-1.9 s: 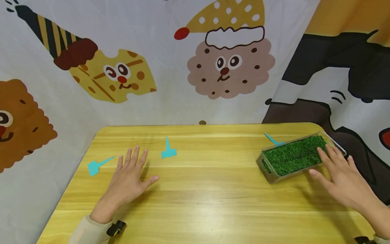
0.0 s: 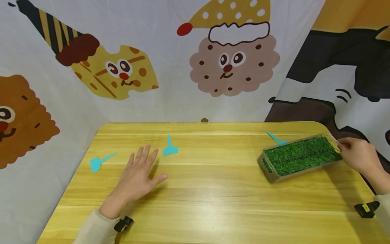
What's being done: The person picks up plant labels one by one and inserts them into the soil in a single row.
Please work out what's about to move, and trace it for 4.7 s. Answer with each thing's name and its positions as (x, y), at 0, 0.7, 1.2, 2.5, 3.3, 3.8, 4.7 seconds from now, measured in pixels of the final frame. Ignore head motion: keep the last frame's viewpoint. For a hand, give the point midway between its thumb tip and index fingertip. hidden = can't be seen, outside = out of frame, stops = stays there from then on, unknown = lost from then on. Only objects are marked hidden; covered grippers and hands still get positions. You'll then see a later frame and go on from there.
clear tray of green artificial grass: (300, 157) (295, 162) (289, 164) (269, 169) (256, 171) (249, 172) (237, 173)
right hand: (345, 144) (340, 150) (334, 155) (312, 160) (297, 164) (290, 166) (278, 169)

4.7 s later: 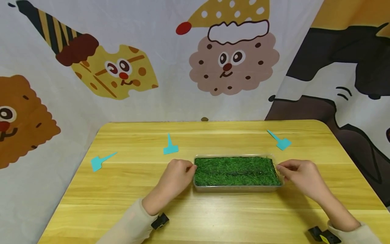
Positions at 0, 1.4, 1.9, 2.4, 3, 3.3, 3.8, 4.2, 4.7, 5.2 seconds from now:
clear tray of green artificial grass: (237, 172) (223, 177) (219, 181) stops
left hand: (194, 174) (178, 175) (173, 177) (171, 179) stops
right hand: (278, 168) (266, 176) (262, 180) (260, 181) (260, 181) (260, 181) (260, 181) (262, 175) (272, 152) (278, 138)

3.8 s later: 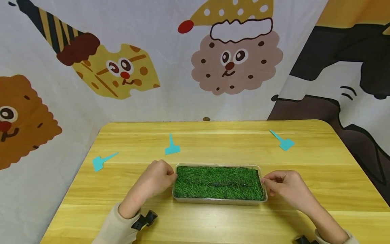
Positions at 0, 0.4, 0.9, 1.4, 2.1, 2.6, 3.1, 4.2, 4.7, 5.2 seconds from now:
right hand: (263, 183) (265, 176) (275, 153) (282, 138) (283, 139) (284, 144) (287, 148) (288, 150) (293, 143) (295, 138)

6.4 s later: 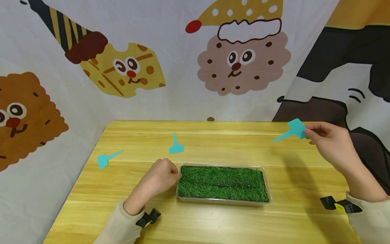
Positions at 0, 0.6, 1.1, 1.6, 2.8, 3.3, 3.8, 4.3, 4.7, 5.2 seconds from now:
turquoise T-shaped plant label: (293, 130) (292, 134) (283, 143) (272, 153) (260, 170) (257, 174) (254, 176) (252, 178) (251, 180) (250, 181)
right hand: (306, 129) (307, 134) (300, 143) (286, 153) (272, 169) (267, 173) (264, 176) (261, 179) (259, 181) (257, 182)

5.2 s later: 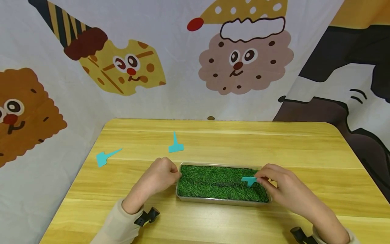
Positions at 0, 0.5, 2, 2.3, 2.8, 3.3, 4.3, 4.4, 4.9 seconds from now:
right hand: (257, 183) (262, 177) (268, 189) stops

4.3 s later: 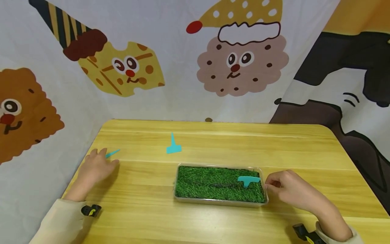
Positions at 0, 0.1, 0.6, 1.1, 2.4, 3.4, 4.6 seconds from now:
turquoise T-shaped plant label: (108, 156) (108, 156) (108, 156) (113, 159) (115, 158) (112, 158) (119, 146)
left hand: (110, 155) (108, 155) (105, 160) (113, 159) (109, 160) (106, 157) (110, 145)

